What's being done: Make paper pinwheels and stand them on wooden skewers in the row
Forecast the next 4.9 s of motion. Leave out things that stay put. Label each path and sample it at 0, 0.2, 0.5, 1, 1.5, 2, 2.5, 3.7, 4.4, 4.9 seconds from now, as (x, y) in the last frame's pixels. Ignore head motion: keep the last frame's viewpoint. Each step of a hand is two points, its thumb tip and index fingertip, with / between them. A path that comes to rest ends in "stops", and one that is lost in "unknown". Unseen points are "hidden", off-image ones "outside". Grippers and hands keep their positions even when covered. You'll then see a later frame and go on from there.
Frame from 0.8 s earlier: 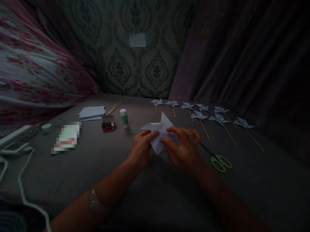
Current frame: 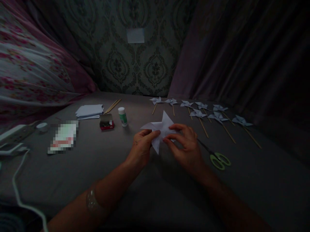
white paper pinwheel: (161, 131) (163, 131) (164, 131) (166, 131) (165, 132) (161, 128) (166, 134) (168, 135) stops
left hand: (163, 132)/(159, 133) (164, 133)/(161, 133) (166, 133)/(163, 132) (168, 133)/(164, 132) (165, 133)/(162, 132) (160, 130)/(157, 127) (166, 136)/(164, 131) (170, 137)/(168, 134) (172, 138)/(169, 134) (171, 140)/(170, 134)
right hand: (166, 139)/(165, 140) (168, 137)/(168, 138) (170, 136)/(169, 139) (171, 136)/(170, 139) (172, 134)/(172, 136) (181, 132)/(176, 130) (177, 139)/(175, 139) (173, 137)/(174, 138) stops

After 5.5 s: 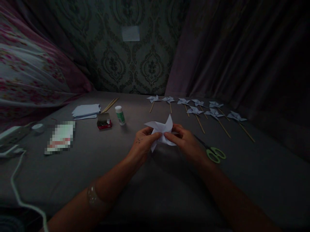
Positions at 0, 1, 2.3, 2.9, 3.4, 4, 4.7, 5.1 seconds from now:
white paper pinwheel: (163, 132) (164, 134) hidden hidden (83, 119) stops
right hand: (165, 133)/(164, 132) (166, 135)/(165, 134) (163, 134)/(163, 136) (105, 129)/(103, 129) (102, 122)/(102, 123) (100, 126)/(101, 123) (102, 126)/(102, 125) (98, 122)/(98, 123)

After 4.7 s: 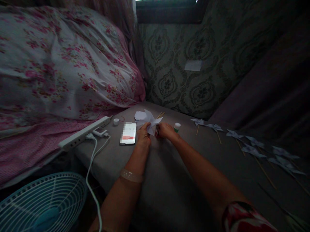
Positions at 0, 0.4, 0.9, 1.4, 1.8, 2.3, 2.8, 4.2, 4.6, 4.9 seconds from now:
white paper pinwheel: (152, 122) (152, 122) (155, 122) (193, 127) (196, 136) (207, 142) (212, 145) (217, 147) stops
small metal thumbtack: hidden hidden (177, 141) (218, 150) (227, 151) (228, 152) (214, 149) (218, 150) (218, 150) hidden
left hand: (150, 123)/(147, 122) (150, 123)/(146, 122) (154, 123)/(151, 121) (193, 129)/(189, 127) (195, 137)/(192, 135) (207, 145)/(205, 145) (212, 148)/(211, 148) (223, 151)/(218, 149) (222, 152)/(218, 150) (223, 152)/(218, 152)
right hand: (159, 133)/(157, 131) (158, 129)/(158, 129) (177, 142)/(177, 144) (226, 153)/(215, 151) (233, 153)/(225, 151) (228, 154)/(228, 153) (215, 151)/(213, 151) (222, 151)/(218, 151) stops

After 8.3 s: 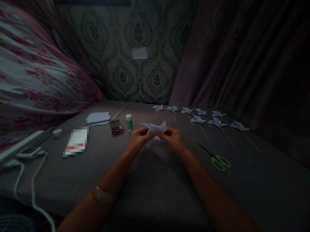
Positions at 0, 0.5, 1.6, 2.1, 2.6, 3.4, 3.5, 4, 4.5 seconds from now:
left hand: (157, 133)/(155, 131) (158, 134)/(155, 131) (158, 134)/(155, 132) (158, 135)/(155, 133) (156, 132)/(155, 130) (155, 132)/(154, 133) (155, 131)/(155, 133) (121, 115)/(123, 116) (109, 116)/(112, 115)
right hand: (156, 132)/(156, 132) (156, 133)/(157, 133) (156, 133)/(157, 133) (156, 133)/(157, 133) (158, 131)/(157, 129) (156, 133)/(156, 132) (157, 132)/(157, 132) (160, 132)/(164, 133) (159, 132)/(163, 133)

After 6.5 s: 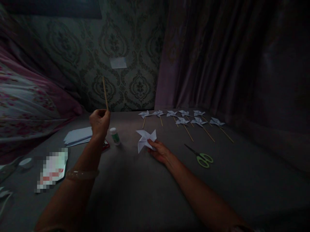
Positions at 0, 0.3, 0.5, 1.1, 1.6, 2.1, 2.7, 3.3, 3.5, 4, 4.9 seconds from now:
white paper pinwheel: (147, 140) (151, 137) (165, 124) (179, 109) (169, 120) (167, 123) (166, 121) (166, 121) (165, 121) (153, 116) (145, 130)
wooden skewer: (106, 97) (126, 117) (137, 130) (151, 137) (153, 137) (155, 136) (156, 137) (156, 138) (156, 138) (150, 141) (146, 157)
left hand: (108, 111)/(107, 112) (131, 126)/(129, 128) (143, 139)/(141, 136) (150, 147)/(152, 147) (151, 148)/(155, 148) (153, 149)/(157, 148) (154, 150)/(157, 150) (155, 151)/(157, 150) (154, 151)/(157, 150) (151, 148)/(153, 147) (146, 136)/(144, 136)
right hand: (146, 139)/(149, 139) (151, 136)/(154, 137) (164, 127)/(165, 129) (173, 109)/(175, 113) (162, 117)/(163, 119) (163, 117)/(162, 122) (160, 116)/(161, 121) (161, 116)/(162, 123) (161, 117)/(161, 122) (154, 117)/(155, 119) (145, 131)/(145, 132)

